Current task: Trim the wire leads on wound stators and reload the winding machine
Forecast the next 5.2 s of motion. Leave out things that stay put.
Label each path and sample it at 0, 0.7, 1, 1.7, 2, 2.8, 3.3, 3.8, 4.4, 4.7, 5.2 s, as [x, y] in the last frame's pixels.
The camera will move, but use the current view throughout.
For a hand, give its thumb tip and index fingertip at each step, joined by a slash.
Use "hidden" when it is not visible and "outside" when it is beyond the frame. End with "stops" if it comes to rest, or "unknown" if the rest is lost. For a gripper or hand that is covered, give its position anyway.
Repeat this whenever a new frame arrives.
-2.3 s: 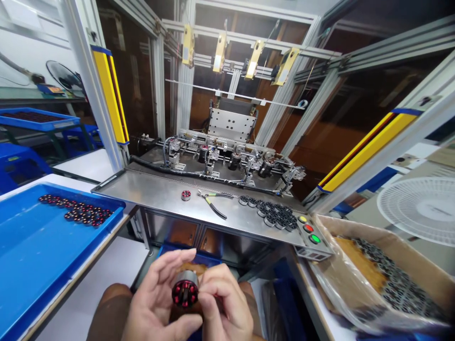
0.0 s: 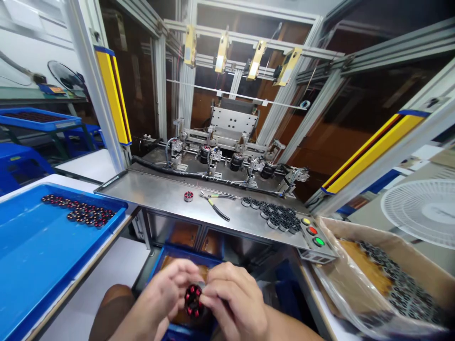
wound stator with red coils: [194, 300] [194, 295] [194, 290] [192, 297] [197, 279] [200, 286] [204, 278] [202, 286] [184, 265] [188, 277] [199, 285]
left hand: [177, 293]/[195, 279] [195, 302]/[203, 297] [193, 294]/[204, 297] [180, 266]/[205, 292] [194, 294]/[195, 273] [191, 297]/[192, 266] [203, 305]/[197, 269] [197, 293]/[202, 270] [183, 281]/[175, 264] [185, 292]/[181, 281] [197, 306]/[200, 267]
right hand: [207, 299]/[201, 299] [202, 326]/[209, 275] [201, 316]/[208, 285] [208, 290]/[203, 299] [218, 280]/[211, 288] [222, 271]/[218, 283] [226, 268]/[222, 279] [219, 270]/[214, 281] [199, 284]/[189, 294] [205, 275]/[183, 282] [209, 299]/[205, 290]

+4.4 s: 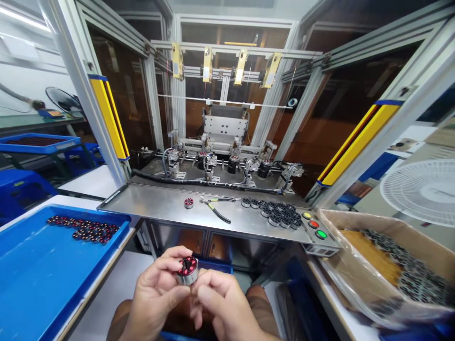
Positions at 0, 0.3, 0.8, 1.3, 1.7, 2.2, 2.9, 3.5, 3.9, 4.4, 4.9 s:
wound stator with red coils: [187, 270] [192, 280] [203, 288] [200, 283] [191, 281] [186, 300] [174, 303] [151, 287] [159, 279] [173, 282] [166, 286]
green and black handled wire cutters: [214, 205] [214, 205] [214, 205] [214, 205] [214, 205] [214, 205] [214, 205] [211, 207] [225, 204] [204, 318] [193, 319]
left hand: [187, 285]/[178, 269] [191, 296]/[185, 285] [203, 308]/[203, 271] [202, 299]/[199, 269] [185, 291]/[195, 267] [181, 309]/[189, 282] [173, 317]/[178, 293] [147, 283]/[152, 270] [158, 285]/[160, 263] [175, 289]/[171, 267] [170, 294]/[166, 271]
right hand: [202, 286]/[194, 297] [207, 277]/[187, 286] [213, 300]/[208, 292] [215, 286]/[214, 296] [216, 313]/[221, 290] [206, 296]/[202, 291] [205, 290]/[202, 295] [212, 219]/[212, 205] [226, 209]/[220, 203] outside/[193, 310] outside/[185, 302]

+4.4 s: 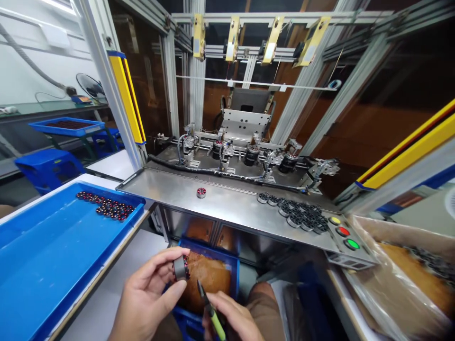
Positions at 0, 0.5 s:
green and black handled wire cutters: [210, 310] [198, 309]
right hand: outside/[199, 299] outside/[191, 291]

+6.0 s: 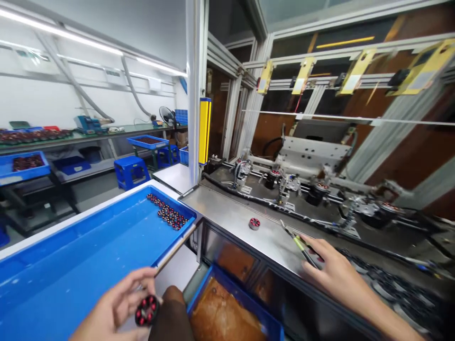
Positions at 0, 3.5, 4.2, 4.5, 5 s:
wound stator with red coils: [255, 224] [255, 224] [259, 234] [285, 316] outside
green and black handled wire cutters: [299, 242] [283, 227] [292, 233] stops
left hand: [150, 310]/[155, 268] [217, 199]/[215, 194] [271, 242]/[269, 230] [292, 320]/[307, 311] outside
right hand: [305, 260]/[297, 237] [284, 237]/[283, 226] [303, 240]/[310, 224] outside outside

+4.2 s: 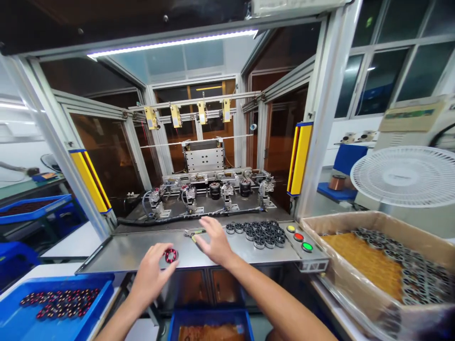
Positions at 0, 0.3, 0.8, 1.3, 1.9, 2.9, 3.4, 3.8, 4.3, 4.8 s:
wound stator with red coils: [171, 256] [164, 321] outside outside outside outside outside outside outside outside
green and black handled wire cutters: [195, 236] [195, 236] [195, 236] [195, 236] [195, 236] [195, 236] [195, 236] [195, 236] [200, 240] outside
left hand: [176, 258]/[175, 248] [166, 322]/[171, 305] outside outside outside/[171, 339] outside unknown
right hand: [197, 241]/[199, 225] outside/[170, 340] outside outside outside outside outside [190, 254]/[196, 234] [202, 243]/[202, 239] outside

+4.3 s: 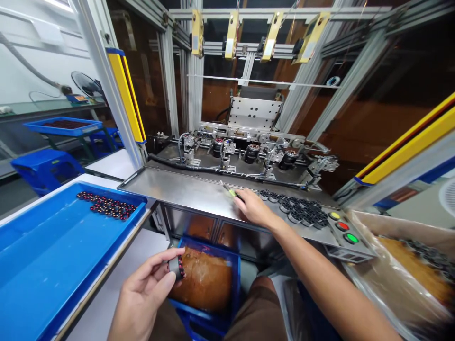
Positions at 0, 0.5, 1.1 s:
wound stator with red coils: [176, 267] [188, 271] [187, 276]
green and black handled wire cutters: [234, 194] [216, 319] [211, 311]
left hand: [173, 270]/[175, 254] [189, 281]/[187, 256] [188, 287]/[186, 260]
right hand: [235, 198]/[233, 194] outside/[205, 307] outside/[205, 296]

